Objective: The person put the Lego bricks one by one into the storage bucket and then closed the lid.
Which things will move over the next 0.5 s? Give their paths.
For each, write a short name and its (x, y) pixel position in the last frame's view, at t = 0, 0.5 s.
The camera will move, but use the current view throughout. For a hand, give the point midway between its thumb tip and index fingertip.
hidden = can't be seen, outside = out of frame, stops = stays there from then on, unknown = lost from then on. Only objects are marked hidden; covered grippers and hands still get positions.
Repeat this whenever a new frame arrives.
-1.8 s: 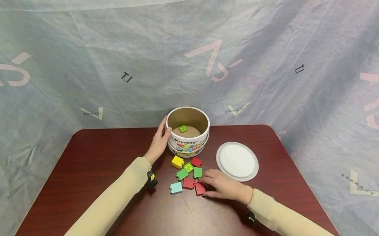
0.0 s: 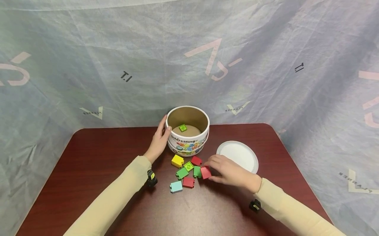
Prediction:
red Lego brick: (205, 172) (207, 161)
right hand: (206, 173) (207, 162)

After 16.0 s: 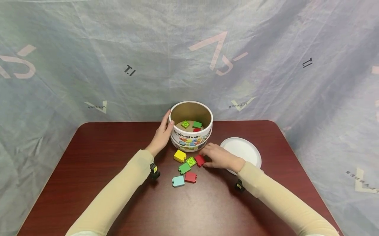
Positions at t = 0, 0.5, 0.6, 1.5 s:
red Lego brick: (200, 161) (200, 159) (200, 158) (201, 145)
right hand: (203, 161) (203, 160) (202, 159) (204, 146)

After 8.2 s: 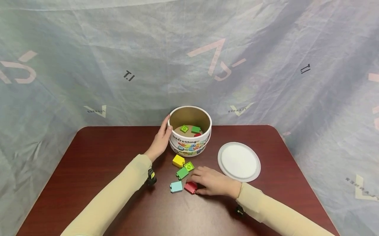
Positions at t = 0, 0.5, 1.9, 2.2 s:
red Lego brick: (191, 187) (195, 186) (200, 163) (200, 151)
right hand: (191, 188) (196, 187) (202, 164) (203, 152)

